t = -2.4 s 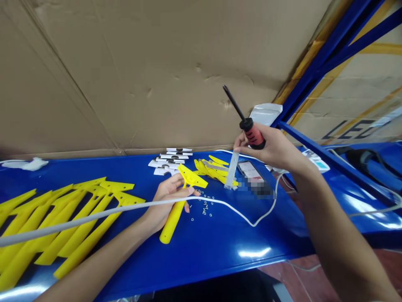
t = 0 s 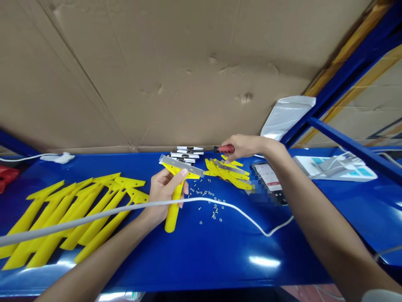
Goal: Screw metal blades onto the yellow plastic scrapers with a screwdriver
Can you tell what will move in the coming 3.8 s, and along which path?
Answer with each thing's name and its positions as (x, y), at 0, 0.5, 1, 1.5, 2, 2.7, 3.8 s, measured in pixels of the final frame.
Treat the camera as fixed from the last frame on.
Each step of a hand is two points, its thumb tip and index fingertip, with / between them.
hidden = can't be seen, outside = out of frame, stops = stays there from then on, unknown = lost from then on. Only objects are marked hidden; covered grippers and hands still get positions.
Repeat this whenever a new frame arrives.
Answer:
red and black screwdriver: (220, 148) (220, 152) (225, 123) (256, 72) (222, 98) (186, 142) (189, 136)
metal scraper blade: (182, 165) (184, 166) (189, 168) (189, 170) (192, 171) (199, 177) (198, 172)
yellow clamp plate: hidden (226, 158) (232, 147) (229, 101) (206, 136) (186, 171) (189, 171)
left hand: (190, 168)/(186, 176) (190, 169)/(187, 175) (194, 170)/(190, 176) (195, 171)/(191, 179) (196, 173)/(192, 180) (197, 176)/(193, 179) (193, 176)/(190, 179)
right hand: (226, 162)/(231, 155) (231, 163)/(227, 157) (227, 143)/(227, 139) (224, 111)/(243, 108) (202, 138)/(221, 129) (188, 171)/(193, 163) (188, 165)/(193, 158)

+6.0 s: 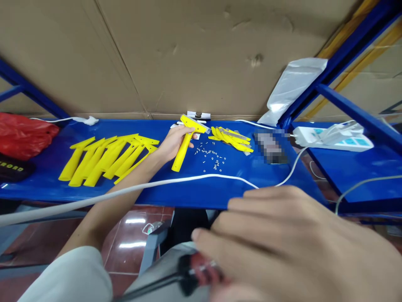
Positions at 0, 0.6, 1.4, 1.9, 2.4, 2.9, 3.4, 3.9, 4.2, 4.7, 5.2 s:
yellow plastic scraper handle: (184, 147) (187, 151) (191, 156) (190, 156) (190, 157) (190, 158) (191, 156) (182, 135) (178, 130) (181, 135) (187, 151)
red and black screwdriver: hidden (233, 153) (261, 110) (223, 126) (224, 125) (224, 127) (227, 126) (236, 127) (231, 143) (226, 150) (230, 141)
metal scraper blade: (197, 122) (202, 130) (208, 137) (203, 133) (205, 133) (207, 134) (207, 135) (187, 108) (177, 103) (184, 109) (199, 129)
yellow clamp plate: (193, 125) (199, 132) (204, 138) (201, 136) (203, 136) (204, 137) (204, 137) (185, 113) (176, 108) (182, 113) (196, 132)
left hand: (196, 130)/(196, 127) (201, 136)/(202, 136) (206, 141)/(207, 142) (207, 141)/(207, 143) (208, 142)/(209, 142) (209, 142)/(210, 143) (210, 138)/(210, 144) (187, 114)/(190, 118) (181, 109)/(184, 112) (187, 115)/(188, 117) (198, 132)/(200, 134)

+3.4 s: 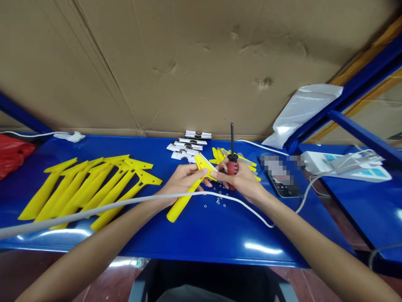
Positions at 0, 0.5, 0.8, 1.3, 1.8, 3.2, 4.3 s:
yellow plastic scraper handle: (189, 191) (179, 169) (174, 163) (179, 166) (185, 181) (192, 205) (194, 204)
red and black screwdriver: (233, 157) (243, 158) (237, 175) (231, 181) (236, 173) (233, 171) (236, 161)
metal scraper blade: (209, 164) (186, 136) (175, 131) (182, 136) (199, 154) (221, 188) (223, 187)
yellow clamp plate: (205, 167) (183, 141) (173, 136) (180, 140) (196, 158) (213, 183) (217, 184)
left hand: (213, 170)/(212, 174) (186, 144)/(189, 146) (179, 139)/(182, 140) (186, 144)/(187, 144) (198, 158)/(200, 160) (222, 183)/(221, 190) (224, 186)/(222, 192)
right hand: (209, 173)/(227, 172) (221, 172)/(241, 173) (226, 192)/(231, 189) (226, 196)/(228, 194) (225, 186)/(228, 185) (210, 177)/(227, 180) (212, 178)/(230, 176)

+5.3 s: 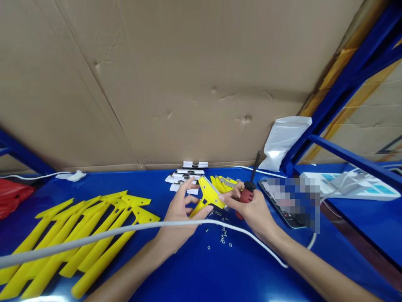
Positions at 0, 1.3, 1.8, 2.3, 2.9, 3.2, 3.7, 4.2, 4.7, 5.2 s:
yellow plastic scraper handle: (199, 209) (200, 206) (202, 207) (204, 207) (167, 202) (152, 197) (176, 199) (182, 205) (182, 208) (183, 210)
red and black screwdriver: (250, 185) (245, 185) (251, 186) (251, 186) (252, 184) (250, 182) (231, 205) (212, 235) (211, 235) (246, 191)
metal scraper blade: (215, 190) (216, 194) (217, 194) (218, 193) (179, 156) (166, 151) (190, 166) (198, 175) (200, 176) (204, 177)
left hand: (209, 205)/(200, 182) (197, 214)/(215, 201) (197, 217)/(218, 202) (198, 218)/(218, 205) (181, 184)/(177, 169) (161, 177)/(155, 157) (185, 184)/(183, 166) (194, 192)/(193, 177) (195, 193)/(193, 176) (196, 195)/(194, 178)
right hand: (217, 199)/(238, 198) (217, 198)/(238, 199) (219, 196)/(241, 199) (218, 198)/(239, 199) (228, 184)/(236, 197) (227, 184)/(238, 199) (213, 220)/(221, 215) (218, 233)/(206, 237) (222, 231)/(210, 232) (223, 193)/(221, 193)

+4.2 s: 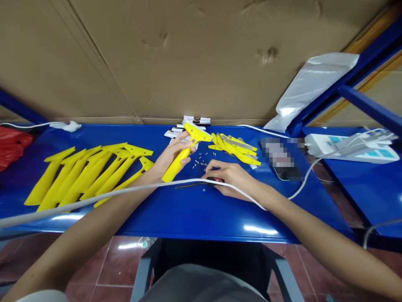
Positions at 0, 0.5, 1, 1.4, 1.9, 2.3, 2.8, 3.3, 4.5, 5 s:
yellow plastic scraper handle: (181, 156) (181, 159) (182, 160) (183, 162) (183, 163) (185, 165) (188, 170) stops
red and black screwdriver: (207, 181) (207, 182) (248, 143) (229, 151) (242, 149) (242, 144) (236, 150) (235, 150) (239, 149) (235, 149)
metal scraper blade: (199, 128) (200, 129) (204, 131) (205, 133) (206, 134) (209, 136) (212, 142) stops
left hand: (193, 144)/(192, 131) (194, 145)/(193, 130) (195, 147)/(194, 132) (197, 150)/(196, 134) (198, 150)/(196, 136) (200, 152)/(199, 140) (204, 158)/(205, 144) stops
right hand: (213, 180)/(202, 183) (217, 179)/(206, 180) (223, 144)/(221, 146) (230, 151)/(219, 151) (236, 145)/(228, 145) (227, 144)/(225, 146) (218, 157)/(219, 154) (216, 157)/(216, 154) (218, 152)/(219, 152) (219, 153)/(218, 153)

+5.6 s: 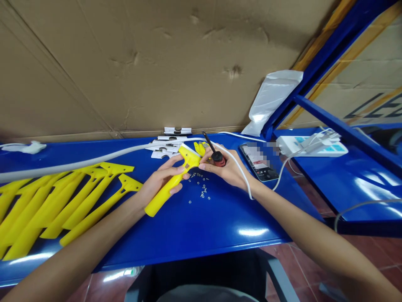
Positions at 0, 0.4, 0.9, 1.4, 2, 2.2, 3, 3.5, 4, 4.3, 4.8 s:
yellow plastic scraper handle: (171, 185) (171, 185) (168, 180) (158, 171) (152, 171) (156, 169) (165, 172) stops
red and black screwdriver: (216, 155) (216, 155) (210, 164) (222, 147) (223, 146) (220, 156) (209, 180) (207, 179) (207, 180) (206, 180) (213, 159)
metal scraper blade: (192, 150) (192, 150) (190, 150) (178, 138) (171, 133) (173, 134) (183, 144) (183, 144) (184, 145) stops
left hand: (186, 169)/(187, 155) (187, 170)/(188, 157) (182, 167)/(181, 155) (168, 156)/(168, 140) (160, 156)/(162, 134) (164, 154)/(164, 134) (174, 159)/(176, 142) (175, 159)/(176, 143) (177, 161)/(177, 143) (178, 161)/(178, 144) (178, 161)/(178, 148)
right hand: (197, 166)/(201, 163) (198, 166)/(202, 164) (203, 165)/(204, 156) (224, 145)/(222, 147) (219, 147)/(222, 150) (209, 161)/(216, 162) (207, 191)/(211, 188) (206, 187)/(213, 185) (207, 185)/(211, 185) (208, 186)/(210, 186) (202, 170)/(205, 167)

